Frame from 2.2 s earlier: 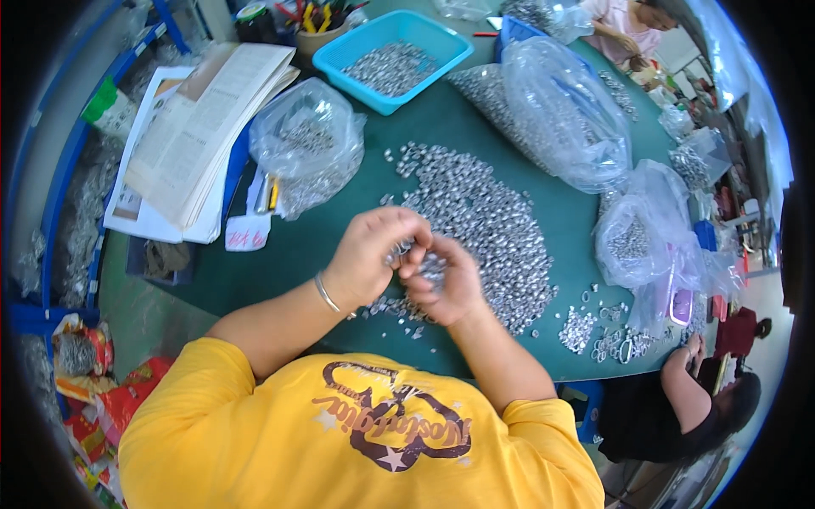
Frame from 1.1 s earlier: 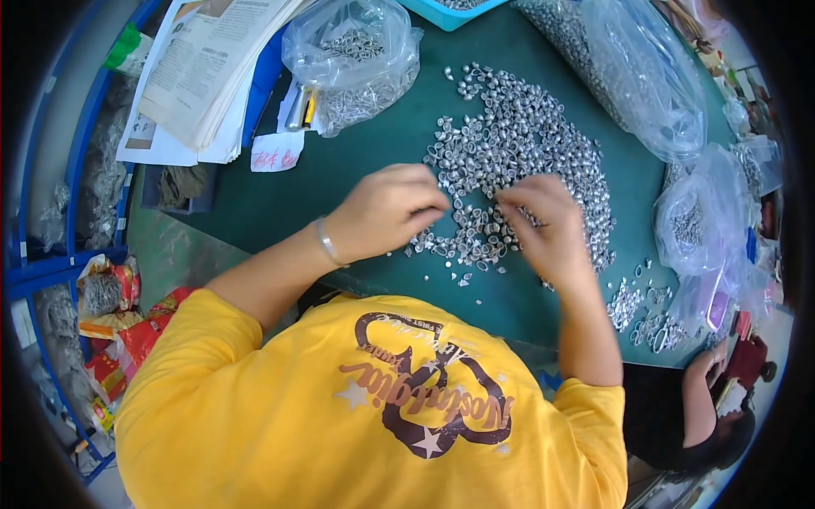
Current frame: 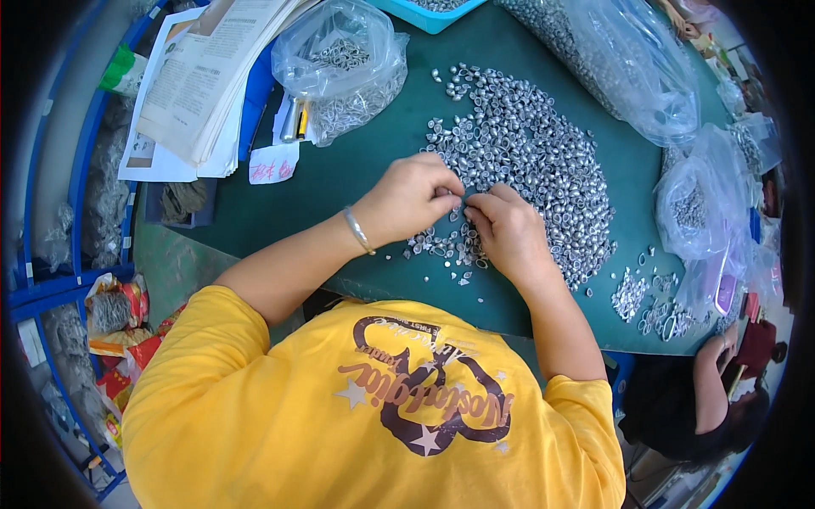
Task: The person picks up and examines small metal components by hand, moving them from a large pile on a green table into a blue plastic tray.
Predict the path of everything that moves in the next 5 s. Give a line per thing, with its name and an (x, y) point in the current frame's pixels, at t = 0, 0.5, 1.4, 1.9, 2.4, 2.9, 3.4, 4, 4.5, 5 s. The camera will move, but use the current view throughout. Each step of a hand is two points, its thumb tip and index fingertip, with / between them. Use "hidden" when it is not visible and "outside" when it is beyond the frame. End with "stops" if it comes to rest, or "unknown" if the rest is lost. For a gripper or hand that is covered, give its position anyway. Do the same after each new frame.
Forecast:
small silver metal cap: hidden hidden (464, 212) (454, 211) (451, 200) (454, 204) hidden hidden hidden hidden
small silver metal cap: hidden hidden hidden hidden hidden (478, 235) (504, 234) (501, 221) (480, 213) (478, 218)
left hand: (454, 201)/(455, 195) (460, 206)/(463, 201) (451, 205)/(465, 202) (446, 204)/(457, 200) (441, 195)/(453, 194) (443, 198)/(455, 195) outside (493, 215)/(498, 208) (475, 221)/(481, 203) (473, 226)/(476, 212)
right hand: (476, 212)/(477, 207) (487, 250)/(489, 247) (502, 258)/(503, 249) (515, 255)/(511, 251) (477, 258)/(480, 249) (482, 244)/(486, 240) (503, 238)/(505, 234) (511, 235)/(509, 223) (505, 231)/(494, 229) (506, 234)/(497, 234)

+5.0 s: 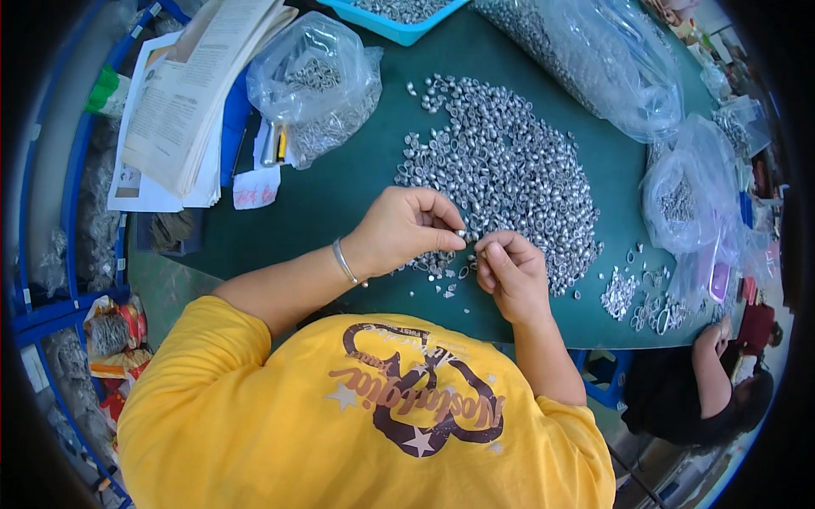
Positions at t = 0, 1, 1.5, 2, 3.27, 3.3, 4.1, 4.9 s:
small bunch of silver metal caps: hidden hidden hidden hidden (423, 241) (424, 241) (446, 252) hidden
small bunch of silver metal caps: hidden hidden hidden hidden (501, 260) (499, 262) (491, 257) (480, 257)
left hand: (456, 242)/(458, 227) (442, 183)/(439, 180) (454, 235)/(458, 228) (459, 228)/(465, 231) (442, 250)/(443, 248) (443, 246)/(445, 247) (433, 239)/(447, 242) (447, 265)/(449, 258)
right hand: (490, 247)/(481, 248) (545, 245)/(532, 260) (474, 247)/(476, 240) (474, 261)/(476, 256) (507, 253)/(497, 247) (508, 251)/(498, 245) (492, 254)/(476, 252) (482, 262)/(486, 254)

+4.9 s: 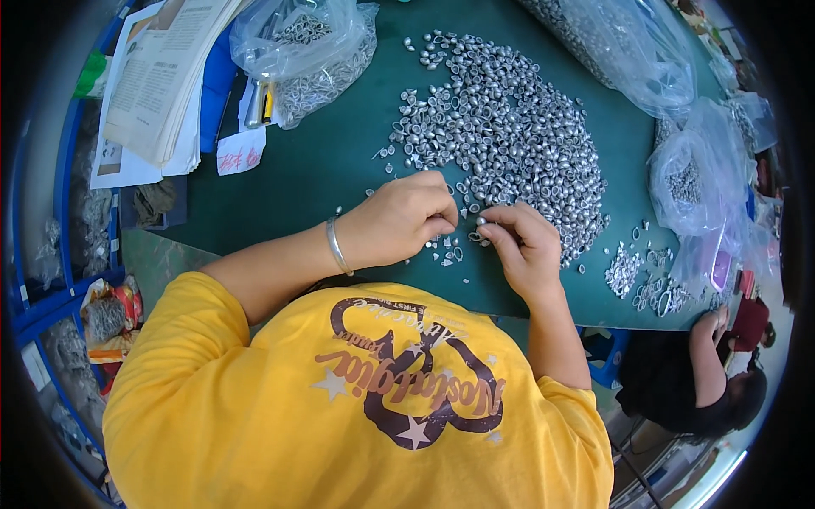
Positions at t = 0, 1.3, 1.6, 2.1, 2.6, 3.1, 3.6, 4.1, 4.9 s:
small bunch of silver metal caps: hidden hidden (390, 188) (376, 172) (360, 155) (401, 179) (413, 199) (396, 174) hidden
small bunch of silver metal caps: (481, 221) hidden hidden (496, 190) (494, 187) (493, 185) (491, 182) hidden hidden
left hand: (445, 229)/(448, 222) (423, 167)/(432, 172) (398, 163)/(410, 164) (445, 226)/(442, 222) (408, 162)/(402, 153) (433, 195)/(429, 187) (427, 170)/(441, 172) (426, 193)/(423, 185) (437, 176)/(442, 175)
right hand: (483, 227)/(487, 217) (502, 194)/(495, 185) (476, 185)/(476, 180) (501, 193)/(491, 182) (478, 201)/(478, 190) (478, 189)/(492, 188) (496, 178)/(485, 170) (558, 173)/(540, 179) (495, 211)/(493, 202)

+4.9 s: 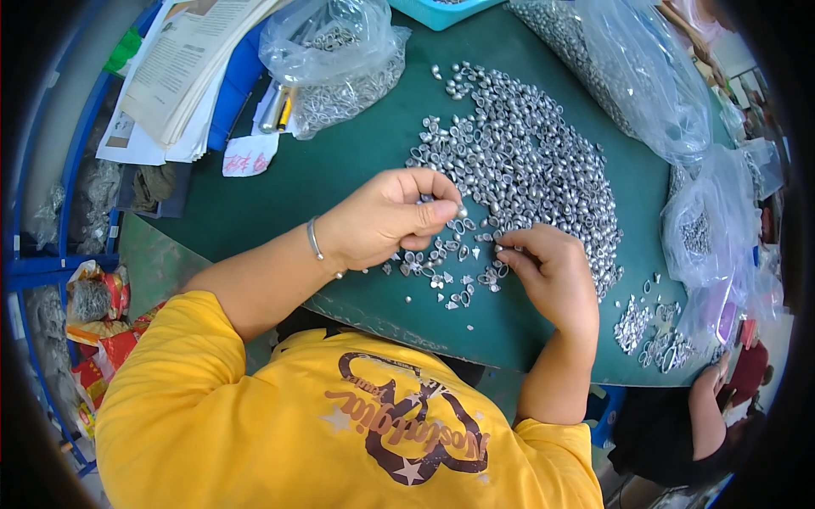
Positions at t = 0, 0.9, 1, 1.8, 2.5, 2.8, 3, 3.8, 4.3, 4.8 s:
small bunch of silver metal caps: hidden (380, 175) (384, 182) (404, 222) (406, 200) (397, 190) (393, 184) (372, 161) hidden hidden
small bunch of silver metal caps: hidden hidden (502, 231) hidden hidden (532, 226) (533, 229) (543, 214) (549, 205) (548, 204)
left hand: (453, 206)/(458, 206) (396, 142)/(400, 160) (404, 141)/(408, 147) (428, 192)/(432, 201) (408, 172)/(425, 168) (414, 262)/(410, 251) (413, 259)/(410, 250) (415, 163)/(413, 163) (477, 200)/(478, 193) (484, 209)/(482, 204)
right hand: (508, 253)/(507, 243) (509, 244)/(509, 234) (510, 236)/(511, 233) (500, 222)/(499, 215) (498, 215)/(502, 208) (538, 230)/(532, 222) (540, 233)/(534, 223) (502, 209)/(508, 204) (559, 210)/(542, 196) (522, 194)/(520, 184)

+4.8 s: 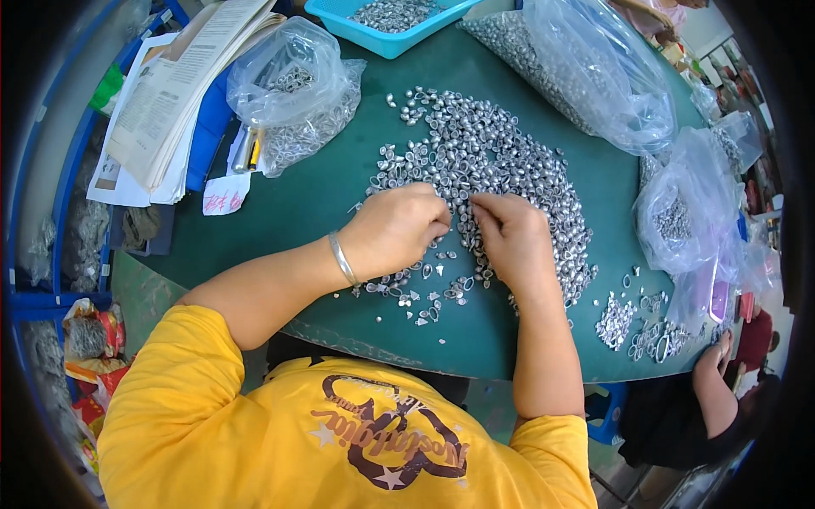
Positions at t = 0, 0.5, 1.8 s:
small bunch of silver metal caps: (501, 215) (500, 214) (467, 240)
small silver metal cap: hidden (455, 211) (384, 247)
left hand: (444, 227)/(442, 222) (445, 207)/(450, 210) (370, 242)/(386, 249)
right hand: (482, 208)/(479, 199) (505, 214)/(494, 205) (474, 204)/(463, 230)

